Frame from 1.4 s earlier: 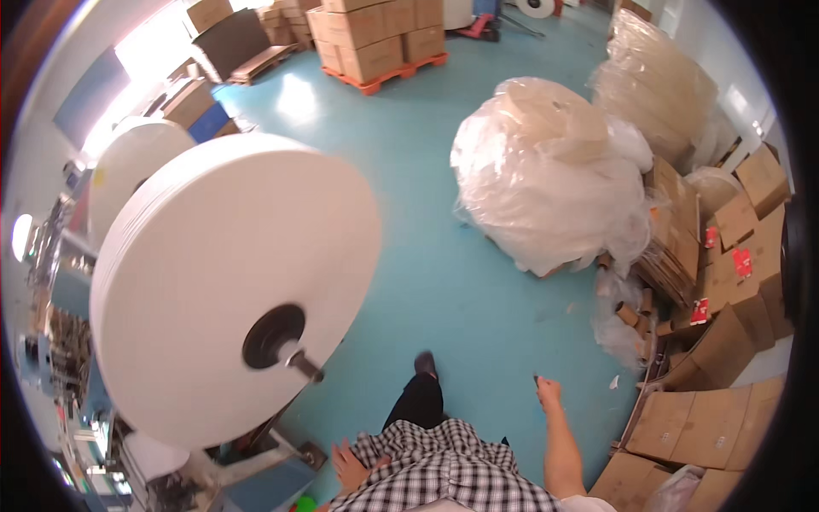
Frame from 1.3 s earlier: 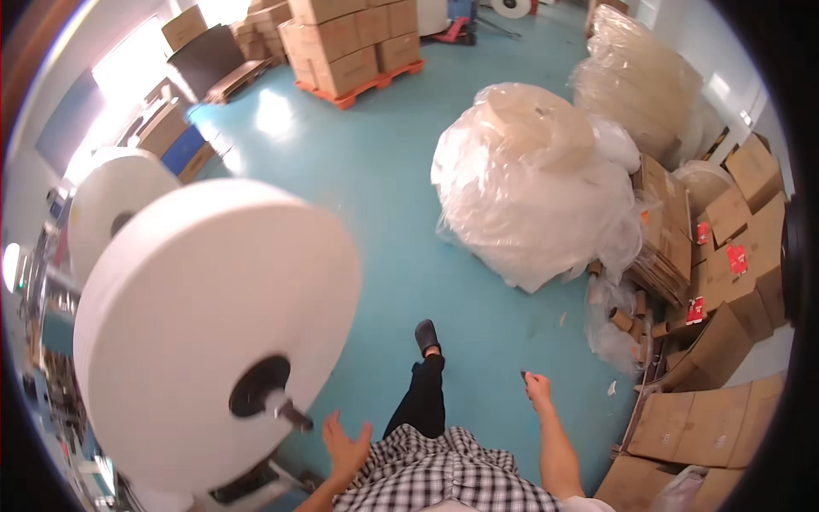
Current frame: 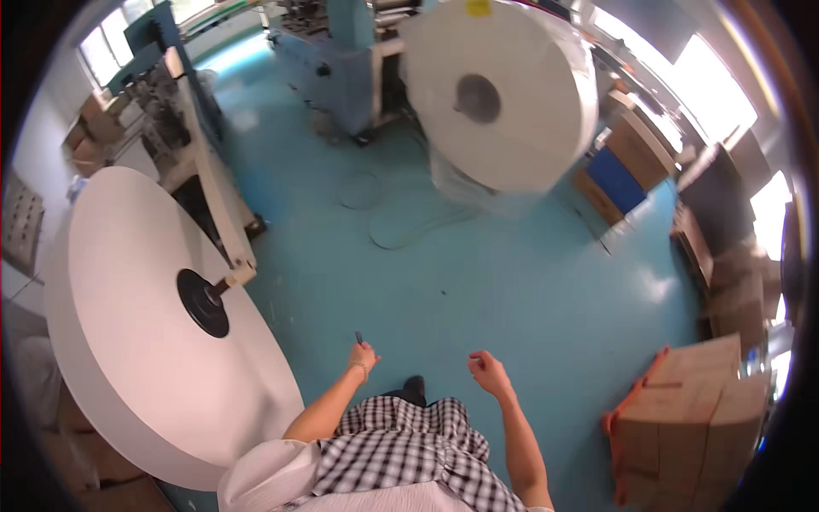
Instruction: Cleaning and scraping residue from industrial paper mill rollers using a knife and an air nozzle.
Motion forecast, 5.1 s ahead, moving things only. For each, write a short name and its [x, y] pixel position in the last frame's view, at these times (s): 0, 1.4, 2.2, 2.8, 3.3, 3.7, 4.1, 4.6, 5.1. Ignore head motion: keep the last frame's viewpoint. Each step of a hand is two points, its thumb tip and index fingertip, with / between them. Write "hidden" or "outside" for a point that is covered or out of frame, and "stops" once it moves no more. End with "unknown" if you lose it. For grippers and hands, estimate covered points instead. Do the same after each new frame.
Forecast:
black utility knife: [360, 339] [264, 174] [194, 129] [181, 139] [195, 137] [201, 133] [205, 131] [211, 128] [188, 113]
yellow air blow gun: hidden [404, 1] [189, 80] [139, 140] [142, 135] [154, 120] [161, 118] [159, 119] [156, 97]
left hand: [367, 343]/[375, 352] [269, 170]/[278, 178] [192, 122]/[197, 128] [177, 135]/[183, 137] [190, 134]/[195, 136] [196, 131]/[200, 134] unknown
right hand: [469, 362]/[473, 358] [373, 5]/[383, 4] [193, 79]/[197, 80] [142, 139]/[144, 139] [145, 134]/[148, 134] [155, 119]/[157, 120] [164, 115]/[163, 116] [162, 115]/[161, 116] [156, 99]/[153, 104]

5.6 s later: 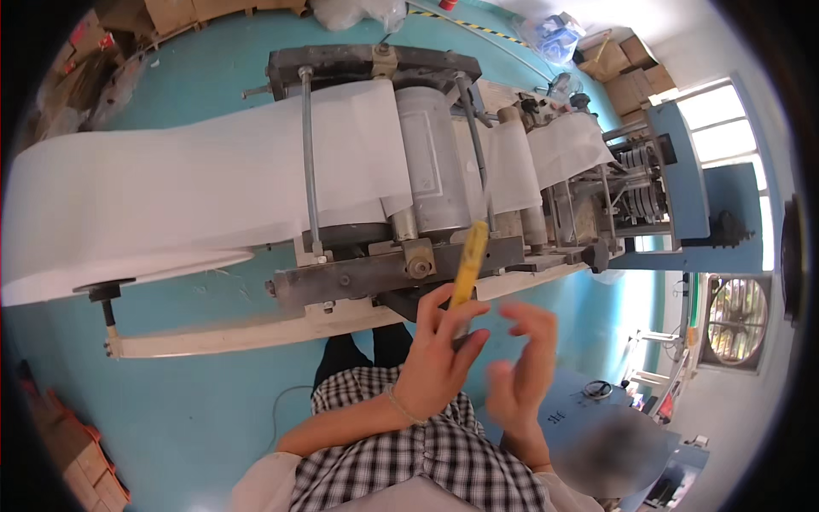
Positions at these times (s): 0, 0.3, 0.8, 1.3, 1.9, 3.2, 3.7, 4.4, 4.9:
black utility knife: [458, 333] [563, 269] [444, 209] [448, 212] [435, 230] [467, 200] [448, 223] [447, 223] [463, 218]
yellow air blow gun: [471, 260] [462, 269] [295, 293] [290, 302] [296, 301] [301, 303] [273, 326] [252, 341] [255, 328]
left hand: [481, 339]/[482, 315] [459, 349]/[461, 288] [337, 338]/[290, 296] [330, 343]/[277, 304] [332, 341]/[277, 304] [344, 342]/[290, 301] [330, 356]/[263, 322] [309, 365]/[238, 347] [308, 356]/[241, 337]
right hand: [487, 355]/[513, 300] [530, 283]/[528, 264] [455, 219]/[451, 205] [452, 218]/[448, 204] [447, 231]/[446, 219] [466, 209]/[462, 197] [465, 225]/[454, 215] [472, 232]/[452, 212] [465, 230]/[447, 215]

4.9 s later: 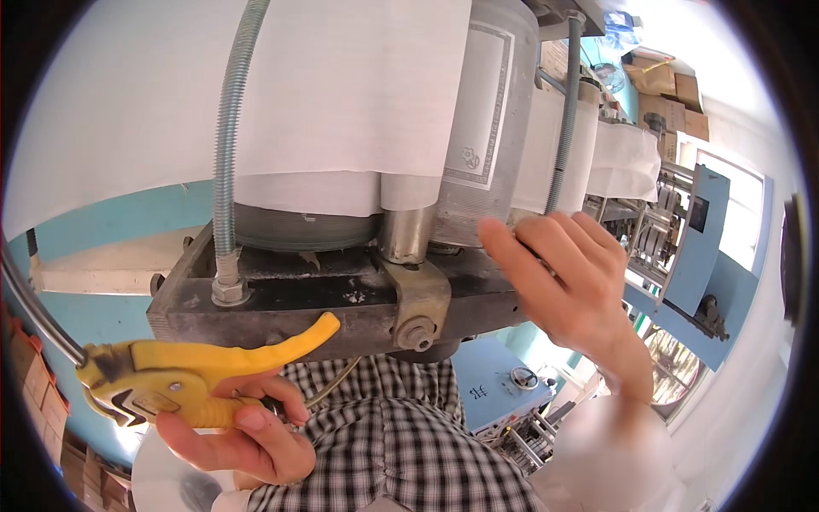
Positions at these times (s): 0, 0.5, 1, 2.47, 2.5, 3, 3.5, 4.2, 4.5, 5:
black utility knife: [518, 241] [510, 250] [510, 249] [521, 242] [530, 243] [495, 233] [497, 231] [495, 233] [492, 236] [496, 229]
yellow air blow gun: [156, 381] [149, 380] [154, 377] [146, 376] [145, 377] [136, 380] [136, 386] [136, 377] [132, 375] [119, 391]
left hand: [239, 420]/[140, 404] [238, 419]/[139, 399] [241, 420]/[142, 398] [221, 418]/[133, 390] [221, 418]/[133, 390] [219, 418]/[130, 394] [216, 414]/[126, 399] [215, 421]/[129, 395] [219, 417]/[130, 390] [187, 414]/[124, 404]
right hand: [510, 255]/[499, 230] [504, 249]/[494, 236] [506, 249]/[495, 239] [500, 242]/[490, 232] [509, 245]/[500, 230] [520, 251]/[513, 222] [523, 248]/[516, 221] [524, 252]/[516, 226] [521, 245]/[516, 222] [499, 244]/[509, 209]

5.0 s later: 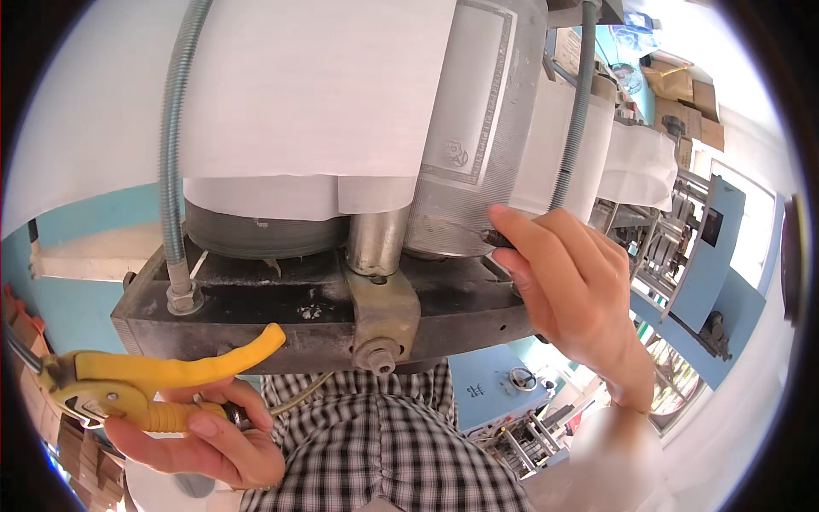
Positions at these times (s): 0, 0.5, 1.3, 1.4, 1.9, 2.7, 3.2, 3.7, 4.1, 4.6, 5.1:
black utility knife: [496, 239] [465, 236] [475, 236] [479, 233] [519, 244] [507, 244] [496, 235] [487, 238] [487, 230] [533, 234] [534, 227]
yellow air blow gun: [108, 388] [108, 390] [113, 388] [113, 389] [113, 388] [120, 377] [122, 382] [120, 381] [103, 391] [167, 392] [316, 429]
left hand: [172, 412]/[113, 400] [180, 419]/[101, 408] [179, 420]/[106, 402] [185, 420]/[108, 400] [189, 427]/[105, 405] [198, 426]/[112, 397] [208, 422]/[112, 401] [201, 426]/[112, 400] [158, 441]/[127, 358] [176, 469]/[174, 341] [278, 488]/[257, 446]
right hand: [499, 255]/[513, 219] [479, 249]/[484, 216] [484, 251]/[492, 221] [481, 249]/[490, 219] [527, 258]/[530, 231] [526, 267]/[523, 233] [502, 249]/[507, 222] [500, 251]/[507, 223] [496, 246]/[508, 228] [544, 250]/[557, 240] [542, 245]/[556, 240]

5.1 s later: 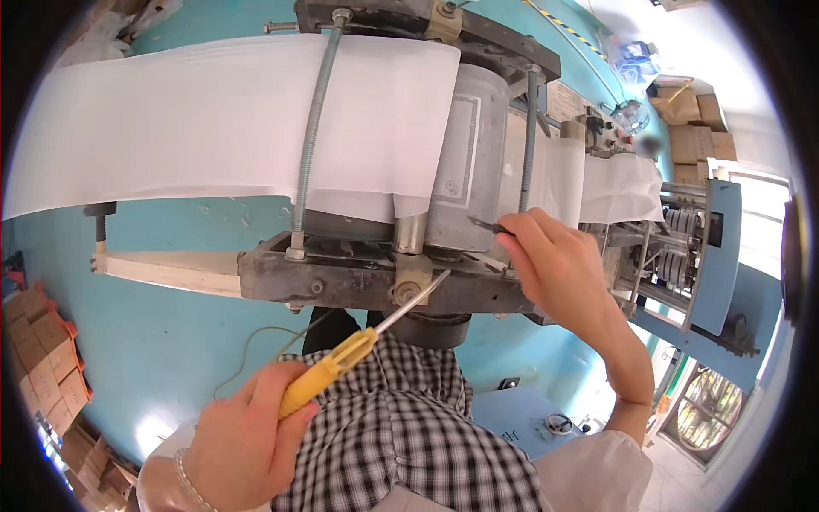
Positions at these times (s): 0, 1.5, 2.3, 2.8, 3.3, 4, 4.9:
black utility knife: [496, 228] [460, 239] [479, 241] [479, 248] [461, 253] [444, 252] [452, 241]
yellow air blow gun: [340, 360] [330, 328] [330, 315] [334, 316] [322, 306] [325, 304] [325, 300]
left hand: [300, 406]/[294, 371] [281, 378]/[266, 353] [279, 362]/[264, 342] [283, 366]/[275, 333] [277, 349]/[279, 290] [276, 345]/[284, 284] [279, 342]/[281, 286]
right hand: [506, 240]/[514, 234] [470, 256]/[472, 242] [474, 248]/[475, 229] [481, 256]/[472, 233] [468, 266]/[464, 241] [460, 275]/[457, 259] [461, 261]/[461, 241]

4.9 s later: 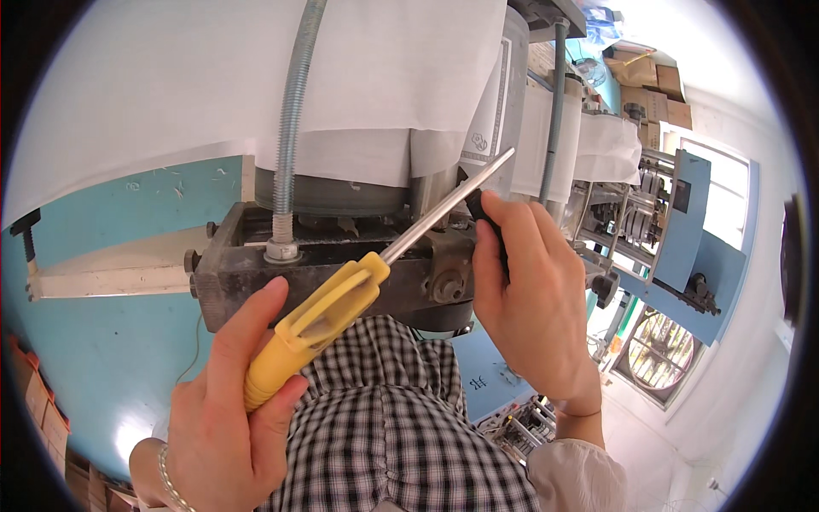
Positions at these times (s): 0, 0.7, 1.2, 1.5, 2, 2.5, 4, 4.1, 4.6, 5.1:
black utility knife: [479, 209] [497, 211] [474, 224] [508, 203] [498, 200] [500, 199] [493, 202] [491, 205] [489, 213] [502, 213]
yellow air blow gun: [330, 307] [333, 298] [333, 300] [330, 301] [305, 307] [291, 313] [292, 324] [291, 328] [299, 324] [310, 337]
left hand: [280, 383]/[258, 296] [279, 374]/[262, 289] [276, 375]/[256, 293] [283, 372]/[260, 296] [262, 371]/[237, 304] [255, 371]/[220, 301] [257, 378]/[215, 298] [257, 381]/[217, 296] [259, 391]/[217, 312] [262, 417]/[247, 362]
right hand: [490, 233]/[490, 209] [501, 229]/[501, 208] [495, 252]/[493, 235] [538, 215]/[530, 195] [527, 214]/[516, 198] [524, 219]/[517, 197] [521, 224]/[511, 203] [521, 226]/[509, 205] [517, 232]/[508, 206] [526, 242]/[520, 218]

